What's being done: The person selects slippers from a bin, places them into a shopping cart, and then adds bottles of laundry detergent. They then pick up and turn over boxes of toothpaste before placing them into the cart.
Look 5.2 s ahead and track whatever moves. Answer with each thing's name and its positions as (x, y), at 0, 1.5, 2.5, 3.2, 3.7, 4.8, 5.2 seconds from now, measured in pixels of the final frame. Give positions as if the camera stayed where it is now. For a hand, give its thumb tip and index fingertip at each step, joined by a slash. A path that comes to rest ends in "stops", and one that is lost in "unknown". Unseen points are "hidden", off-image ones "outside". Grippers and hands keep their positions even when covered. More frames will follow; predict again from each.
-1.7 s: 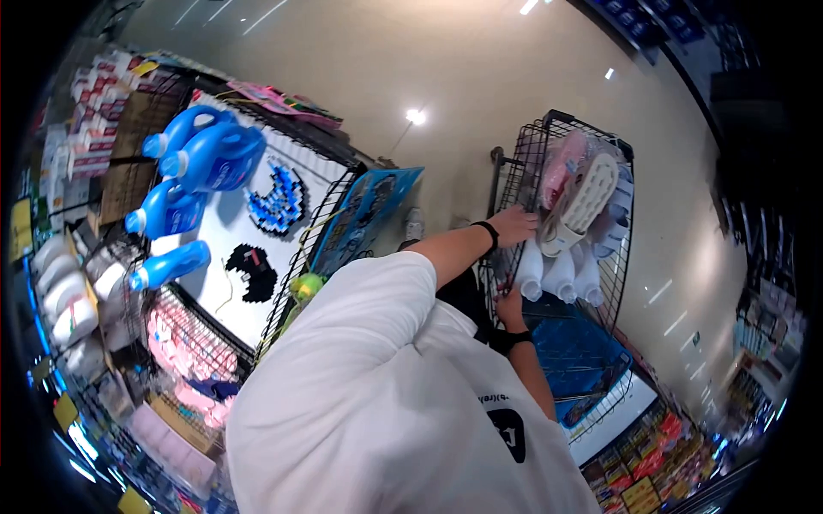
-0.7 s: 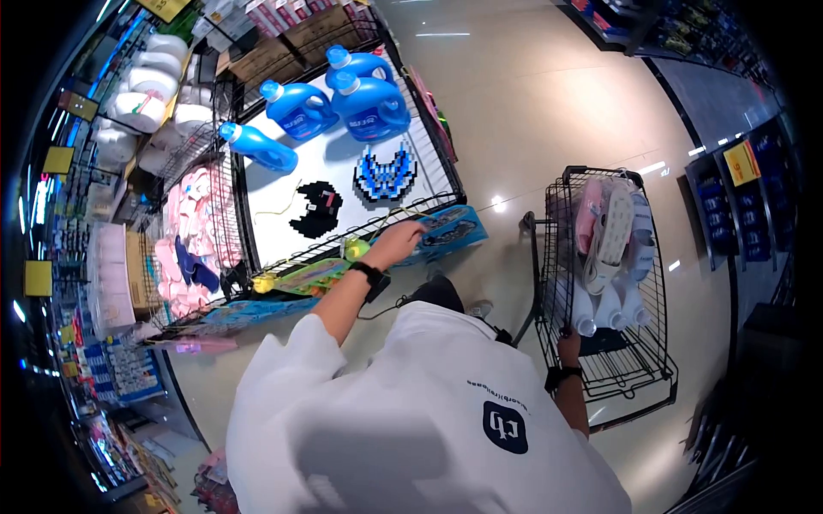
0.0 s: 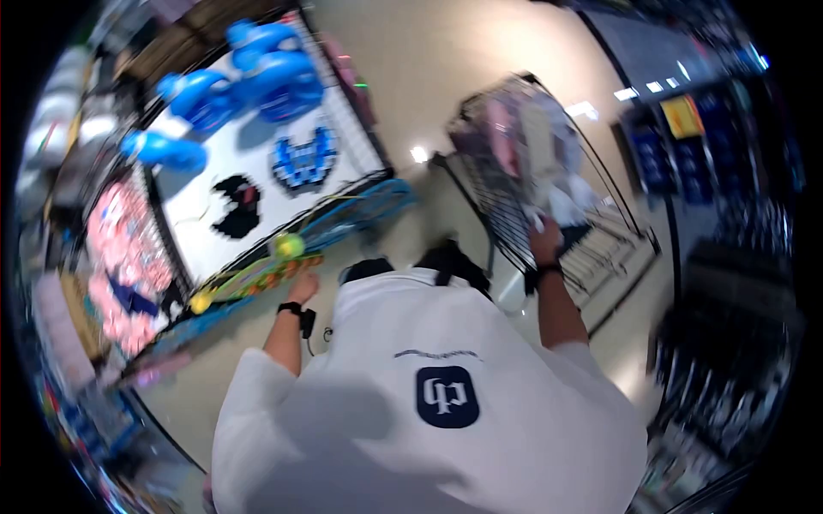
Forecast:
wire shopping cart: (550, 199) (540, 138) (500, 81) (487, 67) (514, 46) stops
large blue detergent bottle: (283, 86) (283, 86) (283, 86) (283, 86) (285, 100) (248, 82) (323, 89)
cream slippers: (539, 144) (473, 99) (457, 14) stops
left hand: (318, 278)/(319, 283) (487, 133)/(481, 132) (347, 214)/(348, 216) (388, 288)/(392, 288) (286, 149)/(272, 149) (269, 98)/(232, 115) (318, 118)/(316, 121)
right hand: (532, 219)/(540, 212) (460, 61)/(457, 56) (455, 117)/(446, 110) (454, 87)/(447, 77) (311, 82)/(302, 63) (268, 17)/(255, 18) (341, 28)/(335, 32)

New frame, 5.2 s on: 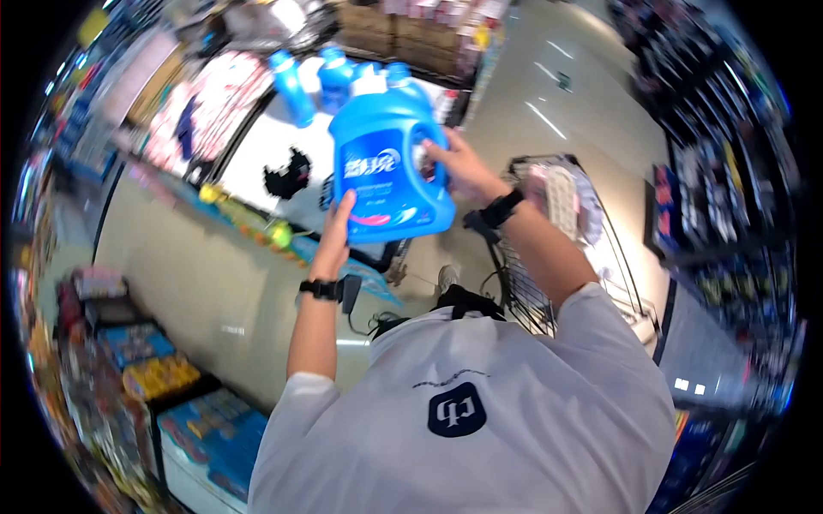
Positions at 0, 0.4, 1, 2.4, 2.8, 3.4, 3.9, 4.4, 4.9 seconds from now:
wire shopping cart: (572, 244) (572, 244) (572, 244) (572, 244) (576, 246) (578, 246) (590, 240) (617, 235) (618, 233)
large blue detergent bottle: (390, 167) (505, 196) (589, 220) (591, 234) stops
left hand: (350, 189)/(358, 185) (477, 202)/(470, 197) (580, 241)/(572, 228) (502, 195)/(496, 188) (426, 254)/(423, 255) (383, 319)/(379, 325) (412, 276)/(410, 279) (424, 278)/(421, 285) (420, 273)/(416, 280)
right hand: (426, 139)/(424, 136) (547, 188)/(541, 183) (612, 214)/(616, 205) (596, 266)/(597, 262) (543, 301)/(549, 288) (540, 297)/(543, 298) (557, 286)/(560, 287) (590, 238)/(596, 229) (634, 304)/(646, 303)

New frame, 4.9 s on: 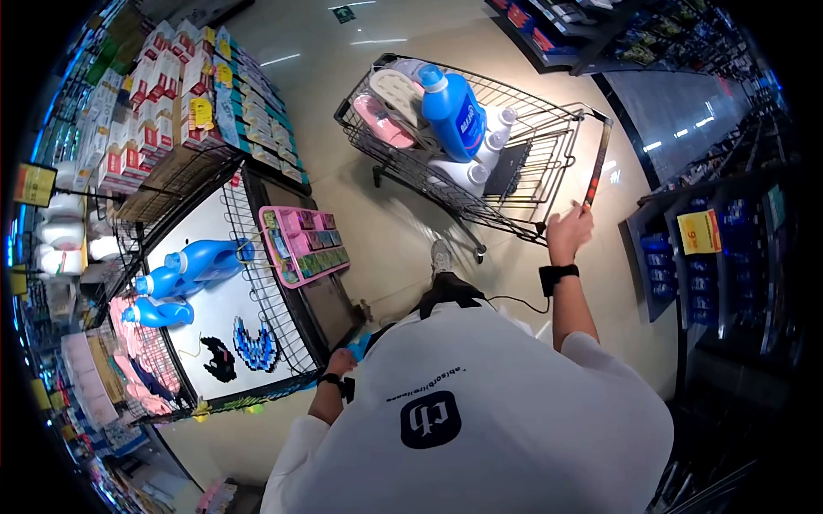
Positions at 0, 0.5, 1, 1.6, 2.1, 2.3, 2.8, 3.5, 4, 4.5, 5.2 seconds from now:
wire shopping cart: (478, 152) (493, 127) (484, 101) (463, 74) (452, 64) (449, 61) (429, 52) (414, 48) (410, 40) stops
left hand: (351, 347)/(353, 355) (366, 236)/(363, 237) (410, 126)/(415, 115) (410, 101)/(413, 97) (409, 92)/(411, 87) (408, 87)/(411, 83) (382, 95)/(381, 82) (422, 249)/(425, 255) (374, 285)/(382, 286) (404, 296)/(408, 297) (354, 289)/(359, 288)
right hand: (559, 212)/(572, 199) (573, 215)/(584, 202) (582, 174)/(592, 163) (586, 142)/(591, 128) (578, 102)/(579, 90) (573, 91)/(574, 78) (546, 50)/(544, 40) (523, 23)/(531, 18) (448, 124)/(443, 122) (434, 131)/(434, 132) (306, 147)/(306, 149)

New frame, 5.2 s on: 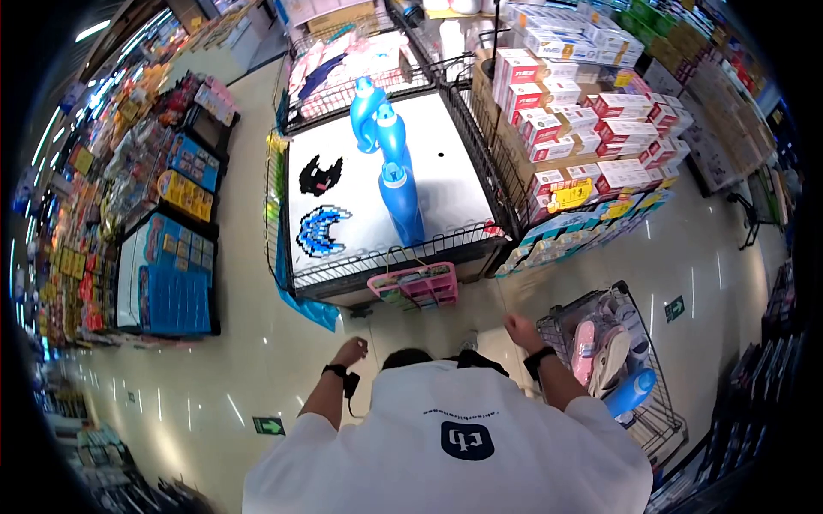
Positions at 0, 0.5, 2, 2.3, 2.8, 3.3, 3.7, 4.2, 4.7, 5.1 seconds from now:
large blue detergent bottle: (401, 203) (401, 203) (450, 202) (482, 265) (577, 422) (638, 452) (669, 433) (670, 417) (666, 424) (669, 432)
left hand: (364, 341)/(365, 345) (353, 244)/(350, 232) (407, 200)/(418, 194) (450, 271)/(455, 252) (546, 438)/(568, 420) (608, 451)/(619, 438) (650, 430)/(656, 412) (646, 423)/(653, 416) (631, 428)/(633, 428) (619, 428)/(619, 427)
right hand: (506, 319)/(506, 317) (422, 230)/(426, 219) (471, 184)/(479, 182) (517, 266)/(527, 259) (606, 446)/(619, 438) (645, 471)/(653, 468) (660, 446)/(662, 448) (654, 426)/(653, 431) (655, 426)/(653, 426) (656, 432)/(656, 432)

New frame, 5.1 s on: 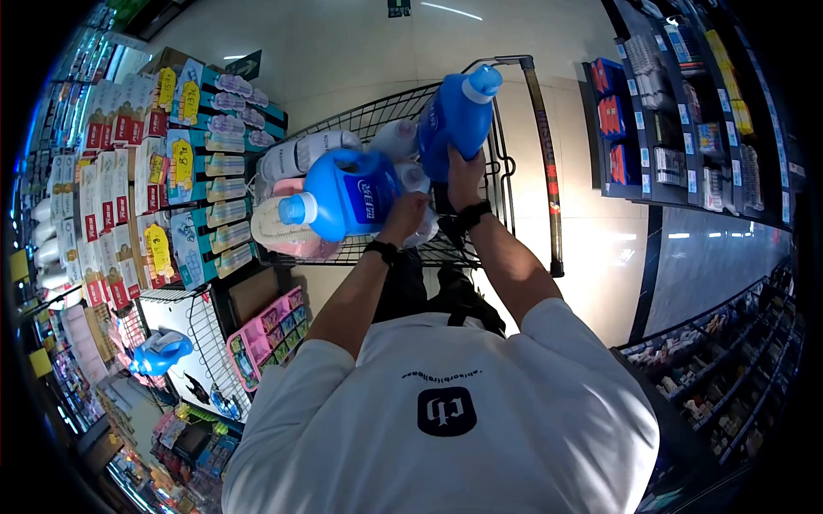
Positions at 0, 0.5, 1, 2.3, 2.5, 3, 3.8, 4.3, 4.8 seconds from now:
wire shopping cart: (401, 177) (401, 177) (401, 177) (362, 136) (353, 120) (344, 79) (315, 28) (294, 15) (293, 20)
large blue detergent bottle: (454, 125) (450, 123) outside stops
left hand: (424, 200)/(426, 195) (421, 209)/(424, 205) (419, 227)/(422, 221) (315, 201)/(325, 208) (305, 183)/(317, 194) (275, 164)/(282, 175) (285, 136)/(293, 144) (293, 108)/(301, 117) (238, 220)/(244, 220)
right hand: (451, 142)/(460, 135) (451, 136)/(461, 134) (512, 190)/(518, 168) (513, 123)/(519, 105) (505, 99)/(508, 83) (484, 26)/(484, 10) outside (329, 38)/(333, 37) (330, 34)/(335, 29)

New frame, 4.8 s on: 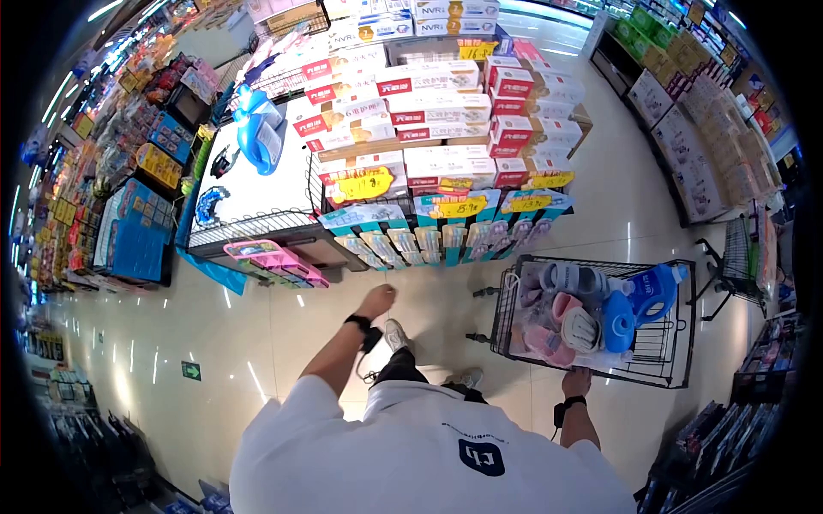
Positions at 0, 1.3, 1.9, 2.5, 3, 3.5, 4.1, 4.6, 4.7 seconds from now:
red and white toothpaste box: (350, 135) (329, 118) (328, 154) (362, 152) (342, 160) (334, 173) (420, 267) (520, 327) (527, 320)
red and white toothpaste box: (356, 150) (356, 150) (356, 150) (359, 137) (338, 148) (334, 145) (442, 235) (526, 296) (531, 289)
left hand: (394, 290)/(394, 292) (302, 132)/(295, 119) (277, 144)/(288, 146) (316, 142)/(307, 125) (283, 137)/(286, 141) (269, 145)/(279, 152) (379, 196)/(387, 202) (504, 264)/(501, 271) (512, 261)/(508, 268)
right hand: (570, 367)/(574, 366) (337, 113)/(330, 95) (347, 129)/(359, 127) (383, 128)/(391, 125) (371, 132)/(376, 127) (359, 142)/(366, 136) (462, 270)/(476, 264) (565, 338)/(577, 330) (572, 331)/(584, 323)

